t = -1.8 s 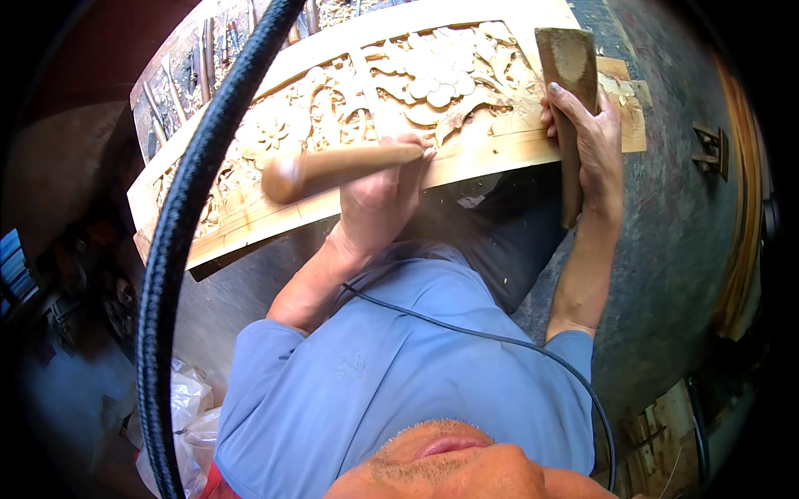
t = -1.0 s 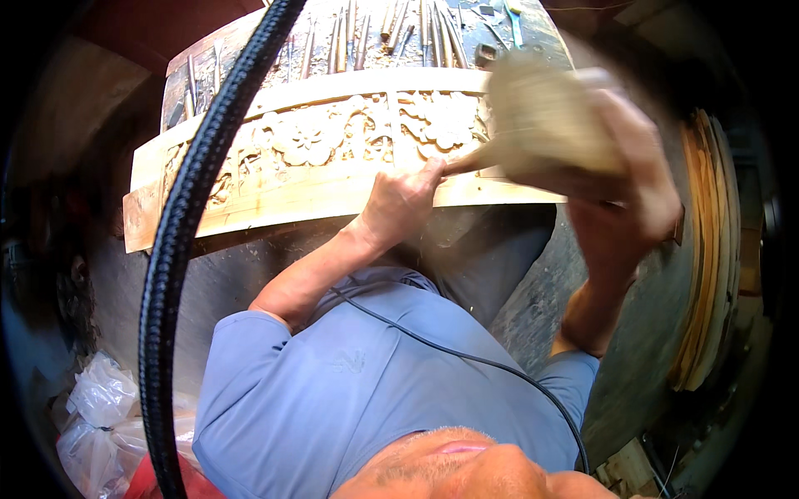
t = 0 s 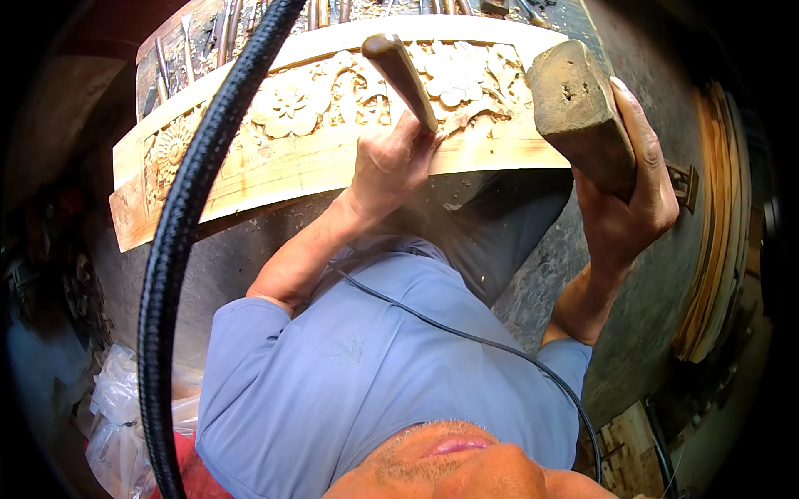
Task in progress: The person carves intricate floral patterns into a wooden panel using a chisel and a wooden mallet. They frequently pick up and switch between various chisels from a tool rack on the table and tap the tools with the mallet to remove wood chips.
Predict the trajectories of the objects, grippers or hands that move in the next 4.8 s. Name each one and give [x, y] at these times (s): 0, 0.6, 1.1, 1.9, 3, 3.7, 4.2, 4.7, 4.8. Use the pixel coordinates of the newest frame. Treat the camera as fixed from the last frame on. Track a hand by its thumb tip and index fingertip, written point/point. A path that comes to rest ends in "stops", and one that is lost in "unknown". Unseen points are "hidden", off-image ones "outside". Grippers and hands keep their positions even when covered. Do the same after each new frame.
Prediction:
wooden mallet: [584, 122] [574, 85] [596, 117] [597, 144] [560, 94] stops
narrow chisel with brown wooden handle: [407, 87] [473, 99] [368, 48] [403, 92] [214, 152] [233, 147] [303, 100] stops
left hand: [435, 135]/[429, 124] [435, 132]/[433, 123] [422, 115]/[406, 97] [448, 132]/[438, 119] [264, 151]/[250, 144] [281, 146]/[267, 136] [396, 135]/[375, 104] [397, 139]/[391, 111] [398, 138]/[391, 110]
right hand: [576, 131]/[621, 88] [608, 101]/[635, 47] [607, 127]/[644, 84] [612, 152]/[649, 129] [540, 97]/[572, 73] stops

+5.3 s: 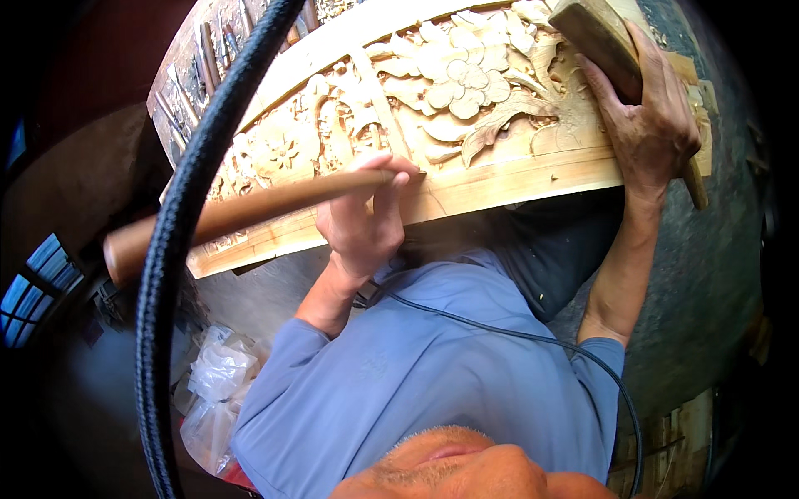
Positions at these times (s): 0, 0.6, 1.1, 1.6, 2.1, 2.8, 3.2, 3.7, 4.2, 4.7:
wooden mallet: [612, 65] [612, 66] [614, 66] [615, 64] [611, 65] [614, 58] [619, 60] [623, 64] stops
narrow chisel with brown wooden handle: [281, 202] [281, 212] [284, 213] [349, 301] [299, 210] [283, 193] [294, 153] [314, 124] [308, 111] [269, 138]
left hand: [398, 168]/[381, 149] [396, 173]/[377, 147] [402, 171]/[393, 151] [399, 182]/[398, 178] [413, 181]/[402, 159] [402, 169]/[385, 155] [397, 163]/[380, 152] [415, 156]/[392, 145] [388, 177]/[377, 146] [345, 189]/[332, 156]
right hand: [584, 61]/[620, 22] [588, 68]/[636, 34] [593, 69]/[639, 44] [589, 67]/[636, 40] [588, 60]/[623, 21] [583, 56]/[621, 17] [585, 57]/[626, 22] [591, 61]/[632, 26] [588, 54]/[627, 20] [591, 53]/[628, 17]

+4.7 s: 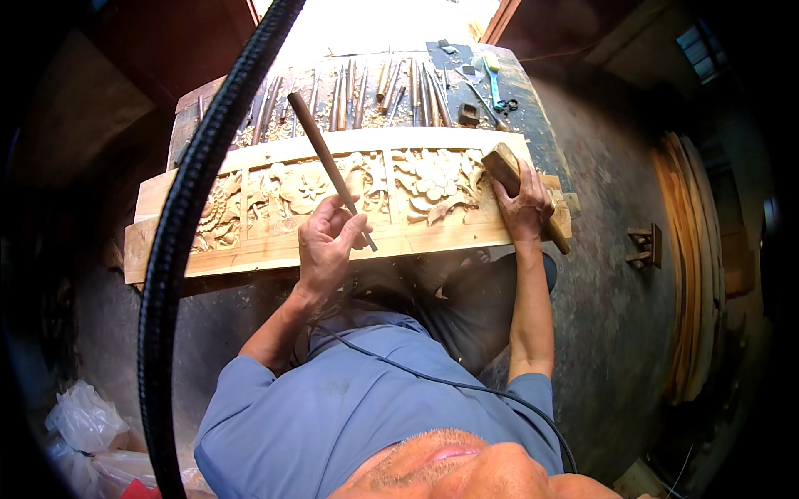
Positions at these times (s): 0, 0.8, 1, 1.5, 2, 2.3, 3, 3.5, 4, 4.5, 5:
wooden mallet: [514, 181] [509, 185] [508, 186] [511, 189] [558, 155] [549, 153] stops
narrow chisel with brown wooden handle: [330, 167] [368, 89] hidden hidden hidden hidden hidden hidden hidden hidden hidden
left hand: [362, 216]/[357, 197] [366, 107]/[362, 104] [361, 106]/[353, 100] [437, 186]/[438, 154] [462, 250]/[470, 215] [462, 249]/[470, 207] [533, 283]/[542, 275] [459, 302]/[472, 293] [457, 306]/[470, 296] [457, 305]/[470, 296] [457, 307]/[462, 299]
right hand: [497, 181]/[521, 158] [491, 194]/[516, 161] [490, 199]/[515, 164] [491, 200]/[519, 163] [545, 167]/[567, 155] [542, 156]/[558, 147] [650, 153]/[648, 143] [529, 134]/[531, 131] [527, 139]/[531, 143] [527, 139]/[530, 141] [534, 136]/[536, 138]

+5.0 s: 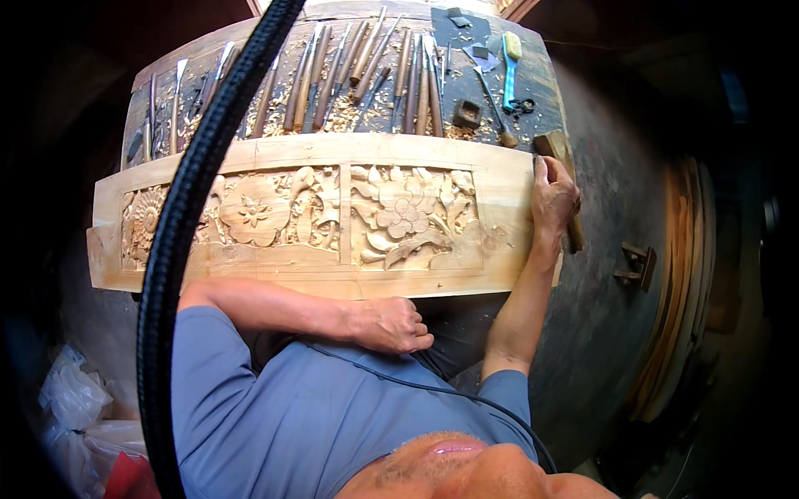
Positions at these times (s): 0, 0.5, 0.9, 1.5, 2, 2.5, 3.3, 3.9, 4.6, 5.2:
wooden mallet: [562, 175] [562, 175] [562, 175] [562, 175] [562, 175] [558, 157] [623, 159] [578, 226] [560, 211] [561, 208]
left hand: [411, 344]/[417, 336] [408, 350]/[421, 342] [407, 351]/[423, 342] [407, 348]/[423, 340] [407, 348]/[423, 340] [408, 347]/[425, 339] [408, 346]/[424, 338] [427, 377]/[445, 362] [377, 106]/[370, 105] [402, 90]/[395, 92]
right hand: [545, 157]/[546, 158] [528, 167]/[533, 184] [527, 175]/[531, 188] [527, 174]/[532, 191] [526, 174]/[530, 190] [554, 168]/[560, 169] [602, 163]/[622, 170] [615, 217]/[593, 194] [592, 199]/[571, 179] [592, 198]/[569, 177]

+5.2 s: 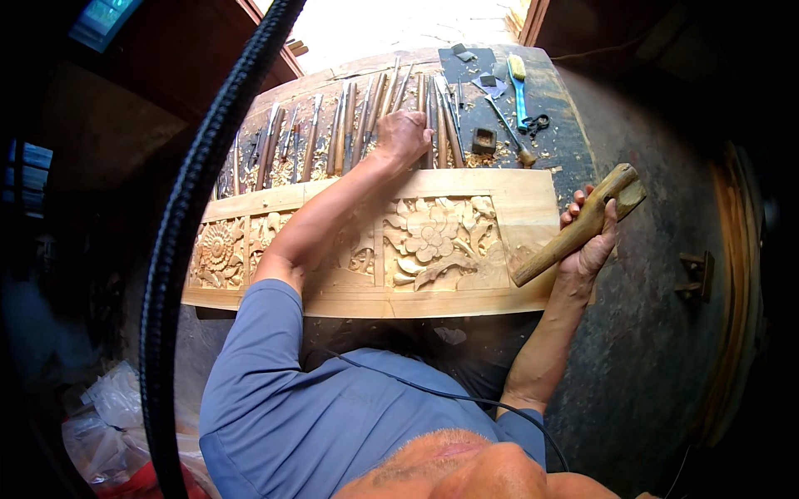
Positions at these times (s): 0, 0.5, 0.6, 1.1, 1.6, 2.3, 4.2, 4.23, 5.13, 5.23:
wide chisel with dark wooden handle: [268, 147] [268, 147] [268, 147] [268, 147] [268, 147] [268, 147] [489, 94] [491, 92] [352, 152] [345, 179]
left hand: [428, 133]/[423, 135] [389, 124]/[384, 130] [360, 123]/[354, 129] [321, 146]/[309, 146] [311, 141]/[307, 144] [266, 158]/[262, 159] [499, 68]/[489, 57] [504, 66]/[494, 60] [407, 180]/[401, 162] [404, 208]/[395, 188]

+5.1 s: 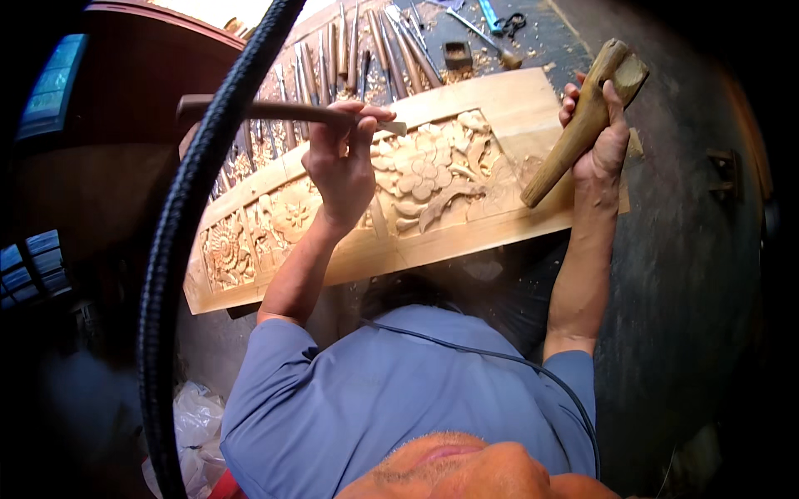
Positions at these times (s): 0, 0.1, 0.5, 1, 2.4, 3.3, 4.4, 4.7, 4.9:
wooden mallet: [589, 115] [583, 116] [580, 118] [582, 118] [579, 118] [579, 116] [572, 274] [630, 364] [687, 227]
wide chisel with dark wooden handle: [300, 112] [304, 141] [352, 152] [362, 152] [384, 130] [403, 132] [528, 211] [539, 218] [428, 171]
left hand: [369, 120]/[357, 104] [377, 149]/[360, 132] [418, 180]/[412, 161] [424, 181]/[421, 166] [431, 178]/[429, 169] [432, 180]/[436, 177] [452, 211]/[467, 190] [455, 217]/[474, 195] [419, 180]/[421, 166]
right hand: [607, 85]/[577, 79] [601, 83]/[573, 78] [597, 81]/[569, 77] [598, 83]/[568, 77] [594, 82]/[564, 76] [592, 82]/[563, 73] [602, 275]/[674, 228] [634, 292]/[730, 295] [634, 211]/[689, 197]

